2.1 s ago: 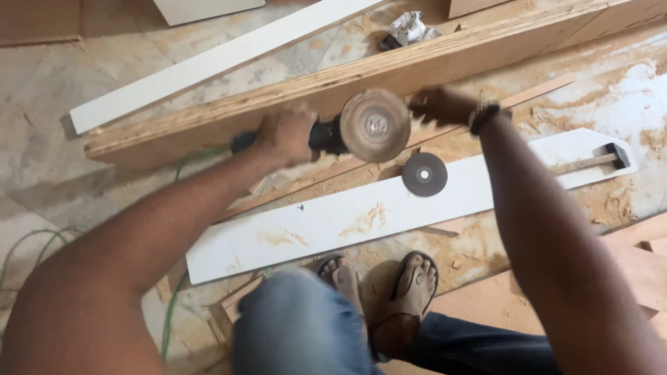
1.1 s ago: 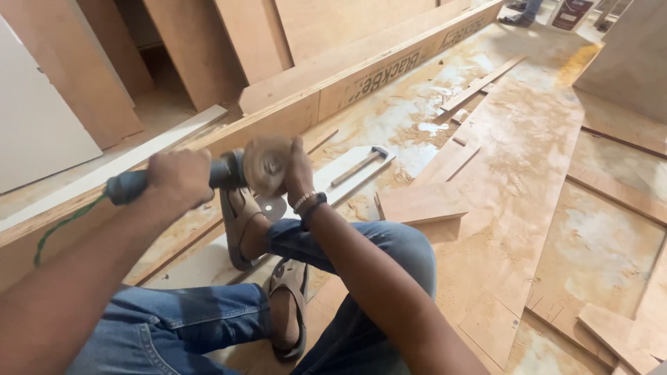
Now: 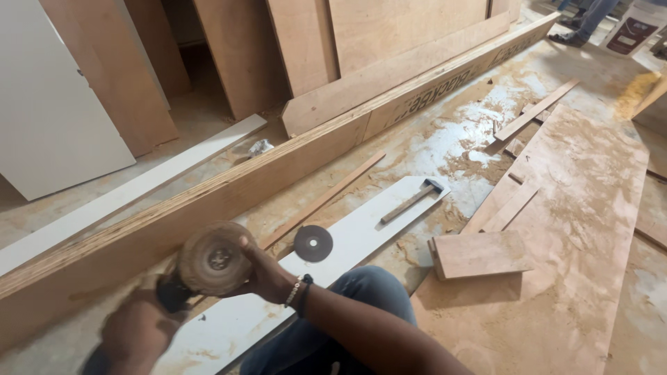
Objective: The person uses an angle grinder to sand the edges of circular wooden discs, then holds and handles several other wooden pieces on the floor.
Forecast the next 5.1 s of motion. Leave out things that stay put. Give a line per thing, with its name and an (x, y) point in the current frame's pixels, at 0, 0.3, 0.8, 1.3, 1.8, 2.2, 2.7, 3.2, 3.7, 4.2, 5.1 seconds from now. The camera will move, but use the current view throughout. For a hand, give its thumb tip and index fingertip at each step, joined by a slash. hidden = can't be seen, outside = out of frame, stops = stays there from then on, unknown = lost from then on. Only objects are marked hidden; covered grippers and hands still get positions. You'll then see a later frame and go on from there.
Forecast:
blue angle grinder with sanding disc: (179, 286) (177, 292) (190, 300) (220, 317) (215, 321) (202, 323) (212, 321) (213, 318) (217, 328) (216, 326) (211, 326)
left hand: (187, 306)/(161, 283) (196, 316)/(170, 291) (213, 314)/(200, 296) (206, 300)/(209, 300) (197, 291)/(207, 307) (186, 283)/(198, 301) (195, 242)/(218, 262) (191, 245)/(223, 270) (190, 244)/(221, 271) (197, 250)/(215, 269) (191, 244)/(213, 273)
right hand: (248, 234)/(224, 239) (220, 242)/(209, 245) (211, 255)/(209, 258) (241, 236)/(227, 254) (231, 238)/(216, 247) (219, 247)/(206, 245) (235, 252)/(217, 249) (234, 239)/(218, 247) (246, 257)/(235, 272) (243, 254)/(233, 267) (233, 251)/(230, 271)

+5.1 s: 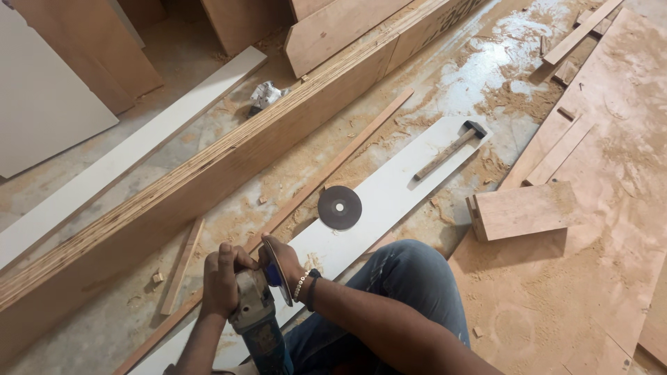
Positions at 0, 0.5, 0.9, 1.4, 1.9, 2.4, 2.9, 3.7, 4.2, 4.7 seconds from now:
right hand: (265, 233)/(267, 257) (263, 226)/(267, 258) (267, 219)/(257, 252) (266, 237)/(263, 258) (267, 232)/(262, 256) (267, 231)/(253, 260) (262, 235)/(263, 255) (267, 229)/(262, 255) (269, 229)/(261, 260) (266, 228)/(261, 251)

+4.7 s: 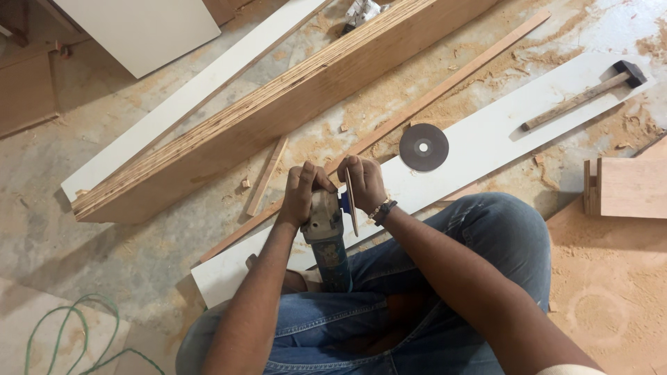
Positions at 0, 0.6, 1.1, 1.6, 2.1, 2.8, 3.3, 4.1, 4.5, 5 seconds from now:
left hand: (306, 164)/(325, 189) (297, 162)/(318, 188) (297, 163)/(318, 188) (299, 163)/(319, 189) (299, 163)/(320, 190) (298, 164)/(321, 188) (296, 161)/(320, 188) (286, 161)/(311, 184) stops
right hand: (353, 156)/(343, 180) (348, 194)/(343, 193) (347, 201)/(334, 163) (350, 197)/(343, 189) (346, 191)/(337, 170) (345, 192)/(334, 163) (348, 194)/(342, 170) (345, 188)/(335, 158) (340, 191)/(332, 164) (344, 189)/(336, 164)

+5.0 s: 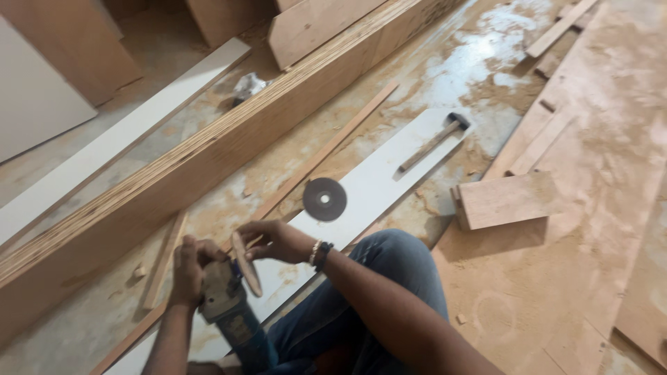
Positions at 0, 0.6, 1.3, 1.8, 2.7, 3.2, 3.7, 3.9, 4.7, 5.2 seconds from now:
right hand: (249, 255)/(236, 231) (246, 255)/(233, 229) (243, 262)/(231, 226) (244, 262)/(230, 223) (247, 257)/(233, 236) (247, 255)/(235, 231) (247, 255)/(233, 228) (247, 254)/(231, 226) (252, 256)/(236, 228) (255, 250)/(251, 234)

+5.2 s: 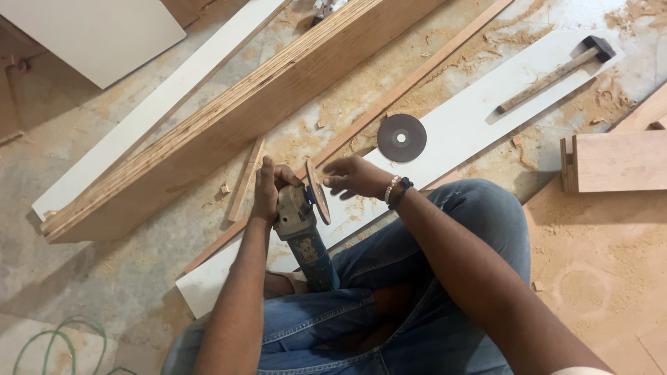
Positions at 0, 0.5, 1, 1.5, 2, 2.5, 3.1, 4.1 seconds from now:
right hand: (324, 183)/(321, 167) (320, 183)/(309, 159) (316, 183)/(319, 170) (316, 183)/(322, 189) (315, 189)/(317, 186) stops

